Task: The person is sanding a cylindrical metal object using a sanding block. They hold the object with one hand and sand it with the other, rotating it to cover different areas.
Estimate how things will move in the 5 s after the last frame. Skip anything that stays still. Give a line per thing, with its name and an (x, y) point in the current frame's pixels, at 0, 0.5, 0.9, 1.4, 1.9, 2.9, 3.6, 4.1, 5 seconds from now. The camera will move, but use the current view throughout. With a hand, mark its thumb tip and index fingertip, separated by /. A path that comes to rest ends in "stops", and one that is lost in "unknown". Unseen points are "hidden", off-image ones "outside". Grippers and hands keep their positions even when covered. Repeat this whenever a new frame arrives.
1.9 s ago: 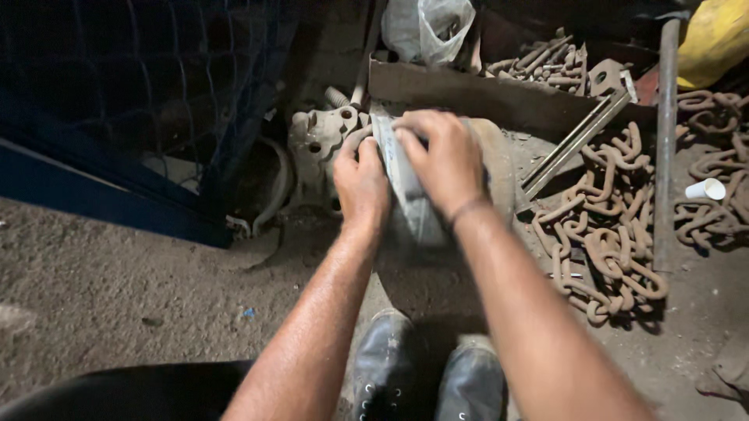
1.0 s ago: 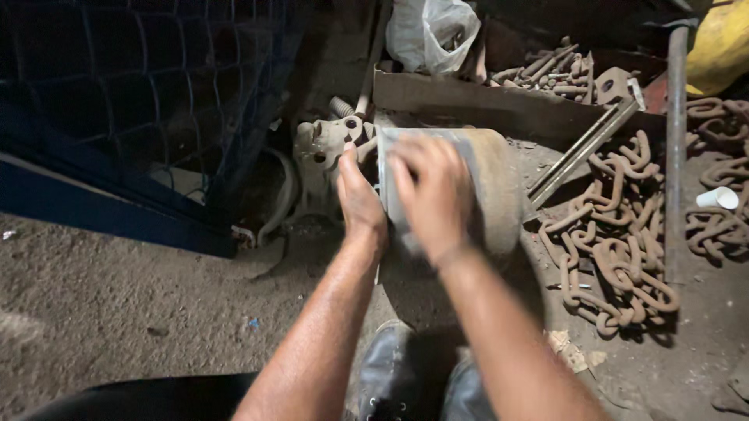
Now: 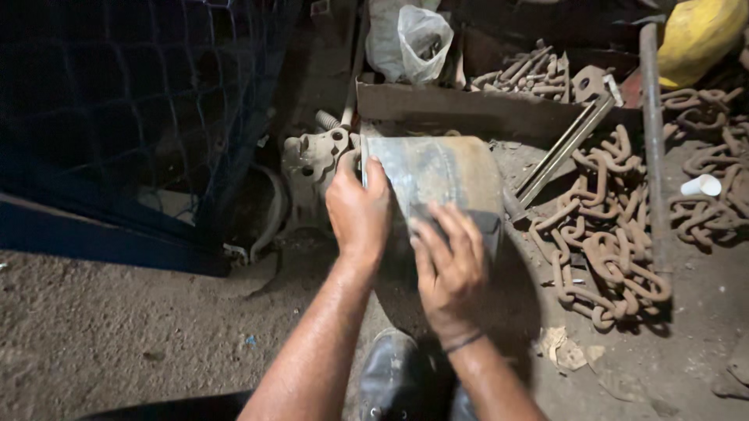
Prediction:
rusty grey metal cylinder: (431, 201) (433, 221) (435, 221) (433, 217) (436, 220) (421, 225) (412, 224) (413, 227) (412, 218)
dark grey sandpaper piece: (454, 243) (456, 247) (461, 205) (454, 184) (437, 186) (457, 197) (443, 218) (421, 247) (450, 191)
left hand: (372, 158)/(362, 153) (377, 155)/(369, 165) (376, 154)/(365, 165) (376, 151)/(366, 162) (377, 161)/(367, 164) (452, 198)/(448, 172) (453, 228)/(452, 185) (440, 267)/(439, 222) (481, 202)/(459, 158)
right hand: (416, 231)/(414, 215) (423, 234)/(423, 219) (427, 177)/(426, 168) (424, 157)/(424, 151) (410, 162)/(413, 153) (504, 234)/(492, 231) (494, 226)/(472, 228) (494, 221)/(478, 221) (494, 230)/(476, 232)

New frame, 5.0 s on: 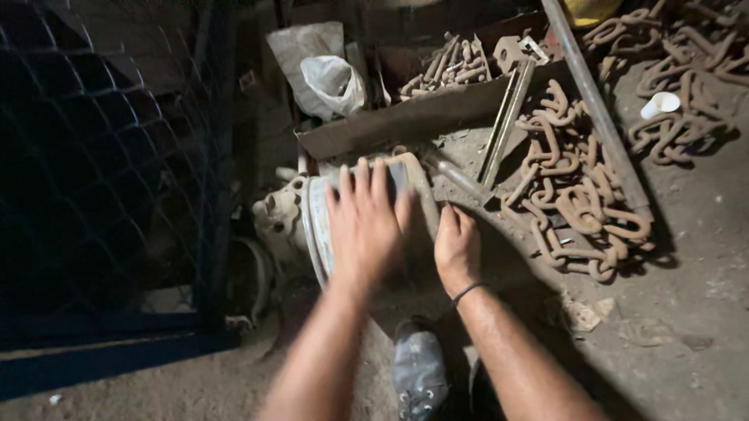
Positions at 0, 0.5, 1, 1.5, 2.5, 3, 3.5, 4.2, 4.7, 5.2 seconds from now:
rusty grey metal cylinder: (373, 225) (371, 220) (372, 224) (370, 223) (365, 232) (364, 221) (356, 213) (367, 220) stops
dark grey sandpaper piece: (379, 192) (360, 185) (349, 186) (357, 204) (374, 234) (350, 210) (356, 217) (363, 227) (351, 197) (339, 186)
left hand: (410, 190)/(376, 159) (392, 184)/(359, 160) (381, 177)/(349, 162) (392, 198)/(347, 170) (412, 237)/(371, 200) (381, 212)/(336, 182) unknown
right hand: (449, 205)/(439, 212) (445, 201)/(439, 216) (443, 199)/(435, 211) (443, 197)/(435, 209) (440, 202)/(432, 212) (397, 162)/(395, 148) (386, 152)/(374, 141) (397, 152)/(384, 140) stops

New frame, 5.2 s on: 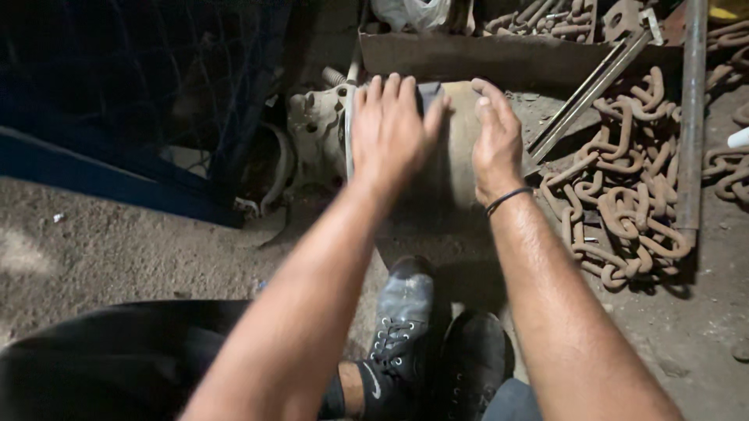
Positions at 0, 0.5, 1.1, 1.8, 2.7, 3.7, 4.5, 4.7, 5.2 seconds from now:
dark grey sandpaper piece: (408, 108) (405, 99) (412, 109) (429, 168) (405, 105) (408, 150) (415, 129) (411, 187) (410, 196)
left hand: (443, 101)/(407, 78) (443, 96)/(399, 72) (447, 111)/(410, 92) (464, 176)/(434, 120) (447, 104)/(401, 76) (445, 165)/(397, 115) (456, 138)/(406, 92) (455, 200)/(406, 144) (444, 203)/(398, 151)

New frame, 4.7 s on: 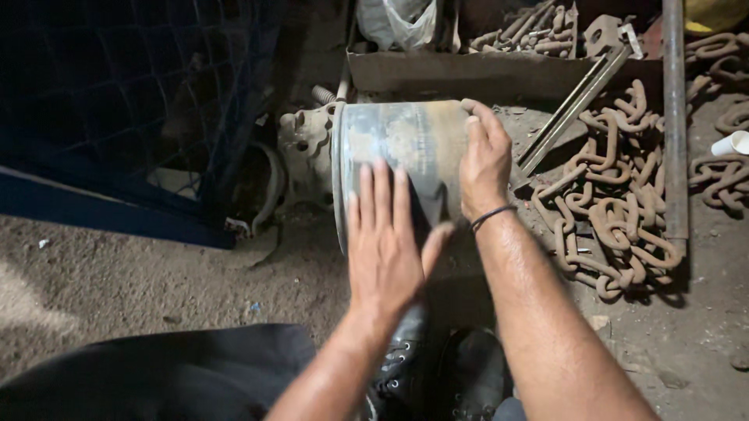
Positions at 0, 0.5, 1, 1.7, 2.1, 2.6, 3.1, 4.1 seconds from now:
dark grey sandpaper piece: (398, 206) (398, 215) (396, 200) (403, 193) (401, 191) (397, 178) (361, 135) (388, 141)
left hand: (443, 218)/(392, 163) (432, 221)/(384, 171) (433, 208)/(380, 159) (442, 210)/(389, 158) (444, 201)/(388, 149) (434, 187)/(379, 137) (394, 138)/(340, 100) (427, 150)/(376, 109)

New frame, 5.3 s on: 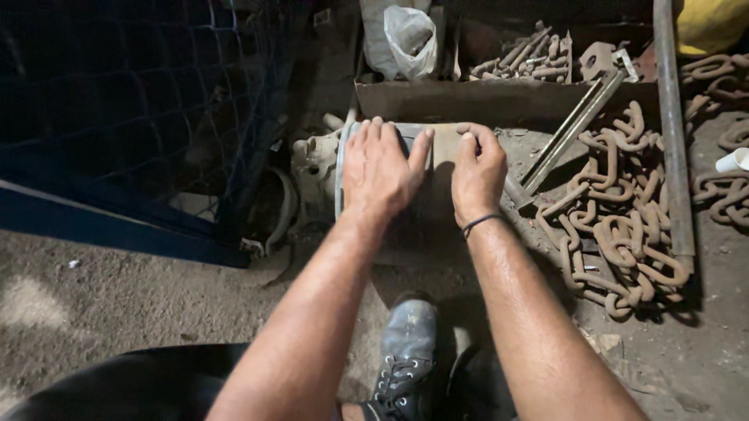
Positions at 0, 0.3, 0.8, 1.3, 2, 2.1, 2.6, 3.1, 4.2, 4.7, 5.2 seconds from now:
dark grey sandpaper piece: (392, 150) (409, 207) (404, 198) (408, 209) (398, 184) (387, 156) (388, 159) (406, 198) (384, 209) (390, 239) (393, 224)
left hand: (431, 144)/(385, 122) (442, 209)/(395, 172) (432, 201)/(388, 166) (440, 220)/(393, 179) (426, 182)/(384, 153) (419, 150)/(378, 132) (416, 158)/(374, 135) (427, 207)/(399, 167) (412, 212)/(370, 175) (414, 247)/(372, 203) (426, 231)/(381, 184)
right hand: (469, 137)/(460, 131) (467, 140)/(460, 135) (465, 143)/(459, 133) (465, 144)/(462, 133) (463, 146)/(462, 135) (462, 144)/(462, 134) (462, 147)/(464, 134) (466, 144)/(464, 133) (466, 150)/(467, 139) (469, 154)/(472, 144) (471, 154)/(474, 143)

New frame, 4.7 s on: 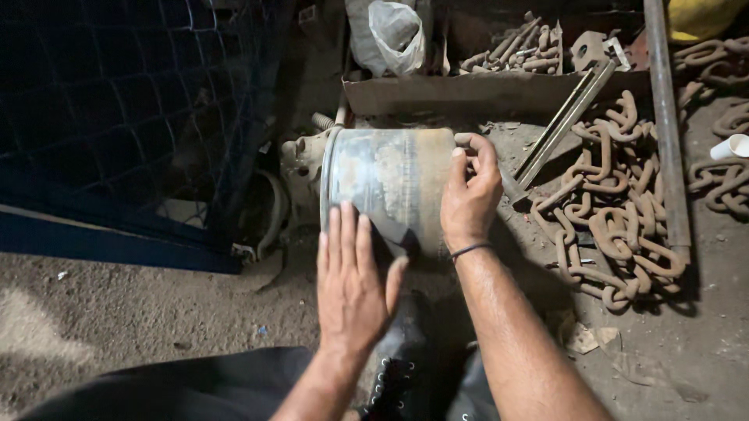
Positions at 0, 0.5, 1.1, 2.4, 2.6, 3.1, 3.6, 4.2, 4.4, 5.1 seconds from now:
rusty grey metal cylinder: (390, 195) (388, 196) (388, 200) (388, 194) (387, 196) (386, 197) (387, 197) (396, 190) (400, 188) (402, 186)
dark grey sandpaper piece: (377, 243) (379, 228) (392, 234) (402, 231) (397, 172) (397, 204) (401, 168) (375, 160) (377, 158) (397, 202)
left hand: (402, 250)/(357, 206) (413, 233)/(366, 187) (426, 246)/(382, 197) (433, 239)/(400, 192) (423, 182)/(390, 143) (427, 224)/(393, 176) (421, 161)/(395, 132) (318, 152)/(333, 167) (326, 157)/(350, 176) (336, 148)/(354, 164)
right hand: (457, 152)/(459, 141) (459, 152)/(461, 140) (456, 153)/(458, 142) (458, 148)/(461, 136) (457, 147)/(461, 134) (456, 148)/(458, 137) (459, 151)/(466, 138) (367, 146)/(369, 131) (366, 148)/(363, 130) (382, 206)/(394, 171)

